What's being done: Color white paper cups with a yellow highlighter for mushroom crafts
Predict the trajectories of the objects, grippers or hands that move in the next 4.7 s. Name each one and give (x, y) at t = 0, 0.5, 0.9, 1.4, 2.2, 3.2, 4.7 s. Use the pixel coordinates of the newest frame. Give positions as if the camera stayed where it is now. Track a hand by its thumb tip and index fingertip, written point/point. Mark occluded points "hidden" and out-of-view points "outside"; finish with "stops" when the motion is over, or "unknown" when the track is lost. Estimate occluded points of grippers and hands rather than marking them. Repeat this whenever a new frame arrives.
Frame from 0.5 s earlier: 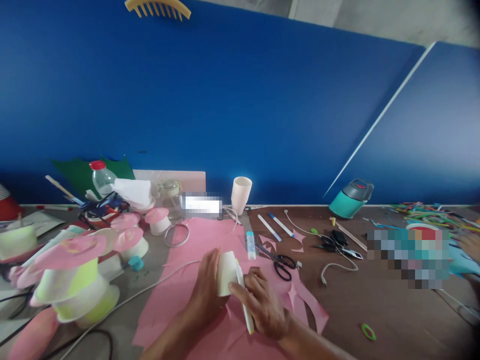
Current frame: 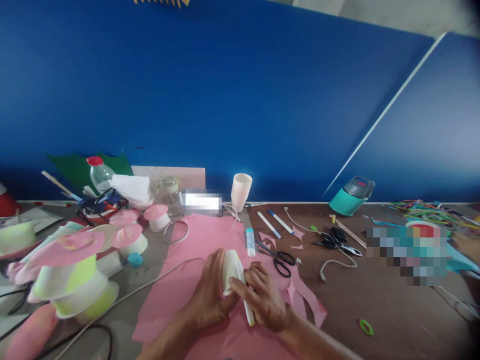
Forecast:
yellow highlighter with white barrel: (244, 294) (270, 281) (264, 274) (263, 275) (263, 274) (263, 276) (263, 280)
left hand: (232, 288)/(221, 251) (222, 277)/(223, 248) (223, 278)/(226, 251) (223, 279)/(229, 253) (221, 282)/(227, 252) (223, 278)/(228, 253) (225, 279)/(225, 251)
right hand: (242, 294)/(225, 281) (259, 274)/(250, 262) (259, 272)/(246, 267) (256, 272)/(245, 267) (256, 271)/(245, 266) (255, 272)/(244, 268) (255, 276)/(243, 275)

